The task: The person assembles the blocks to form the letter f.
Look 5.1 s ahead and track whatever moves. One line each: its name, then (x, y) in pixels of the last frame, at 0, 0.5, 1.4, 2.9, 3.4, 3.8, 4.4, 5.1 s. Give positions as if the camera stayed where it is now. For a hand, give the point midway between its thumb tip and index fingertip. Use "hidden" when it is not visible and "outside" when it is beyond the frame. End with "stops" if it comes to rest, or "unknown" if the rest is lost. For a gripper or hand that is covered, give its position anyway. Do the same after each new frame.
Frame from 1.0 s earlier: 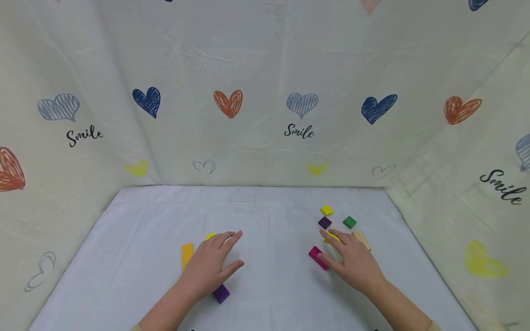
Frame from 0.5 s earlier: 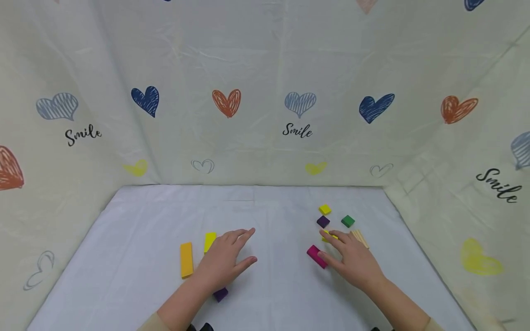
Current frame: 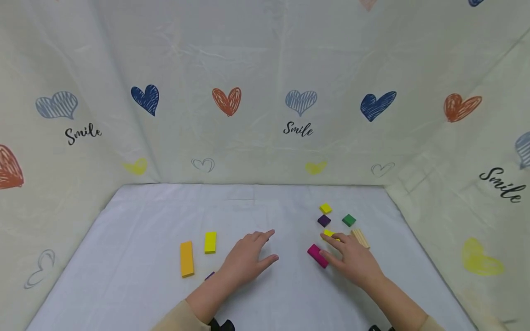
magenta rectangular block: (318, 256) (318, 256) (318, 256) (308, 258) (288, 260) (273, 262) stops
left hand: (283, 246) (300, 253) (318, 258) (313, 260) (291, 261) (278, 264) stops
right hand: (328, 246) (327, 247) (326, 254) (316, 255) (295, 258) (281, 262) stops

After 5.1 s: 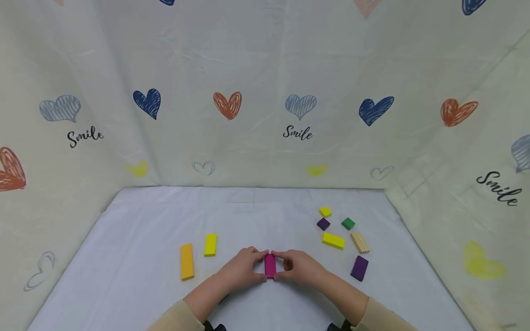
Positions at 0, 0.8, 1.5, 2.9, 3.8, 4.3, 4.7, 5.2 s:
purple rectangular block: (216, 288) (216, 288) (216, 288) (221, 279) (249, 242) (262, 240) (264, 241) (266, 241)
left hand: (276, 267) (265, 259) (224, 272) (230, 281) (257, 245) (269, 242) (272, 243) (274, 242)

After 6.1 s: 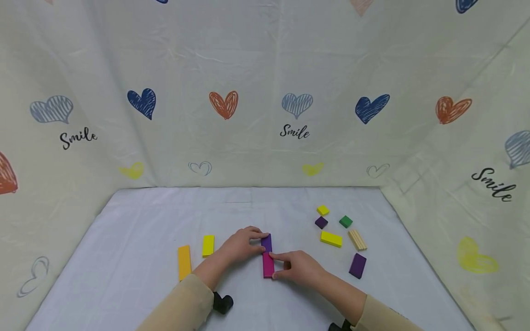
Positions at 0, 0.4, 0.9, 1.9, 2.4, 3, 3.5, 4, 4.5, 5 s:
left hand: (274, 244) (274, 244) (275, 245) (272, 242) (249, 238) (208, 246) (192, 252) (194, 259) (195, 259) (191, 248)

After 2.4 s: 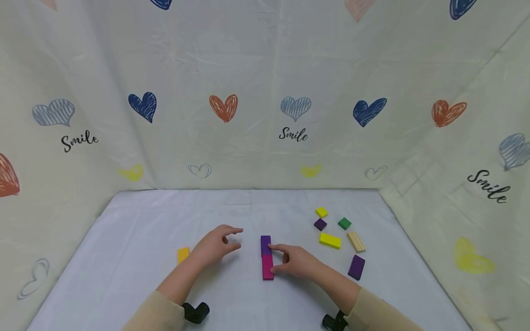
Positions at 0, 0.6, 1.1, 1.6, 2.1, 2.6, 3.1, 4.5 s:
long orange block: (183, 256) (183, 256) (183, 256) (188, 265) (188, 264) (187, 260) (199, 242) (263, 218)
left hand: (248, 239) (207, 248) (192, 254) (193, 260) (194, 261) (190, 250) (203, 231) (266, 208)

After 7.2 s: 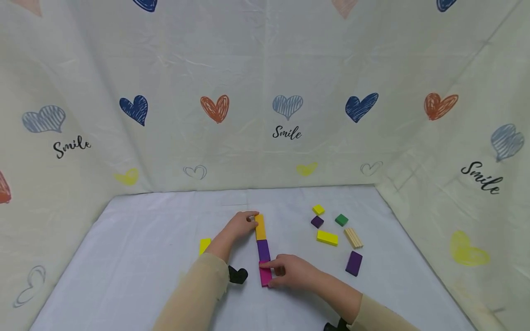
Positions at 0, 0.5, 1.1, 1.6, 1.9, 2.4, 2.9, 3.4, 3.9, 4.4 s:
left hand: (265, 220) (266, 220) (267, 221) (267, 221) (267, 221) (267, 221) (267, 220) (259, 217) (232, 223) (212, 242)
right hand: (270, 278) (270, 278) (271, 280) (271, 280) (272, 274) (273, 254) stops

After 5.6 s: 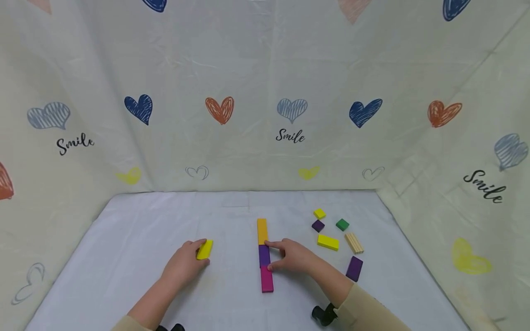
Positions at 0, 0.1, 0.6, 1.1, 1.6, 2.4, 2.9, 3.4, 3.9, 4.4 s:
yellow rectangular block: (205, 249) (204, 249) (203, 248) (212, 240) (232, 228) (246, 223) stops
left hand: (212, 253) (211, 253) (207, 252) (214, 243) (235, 230) (250, 223) stops

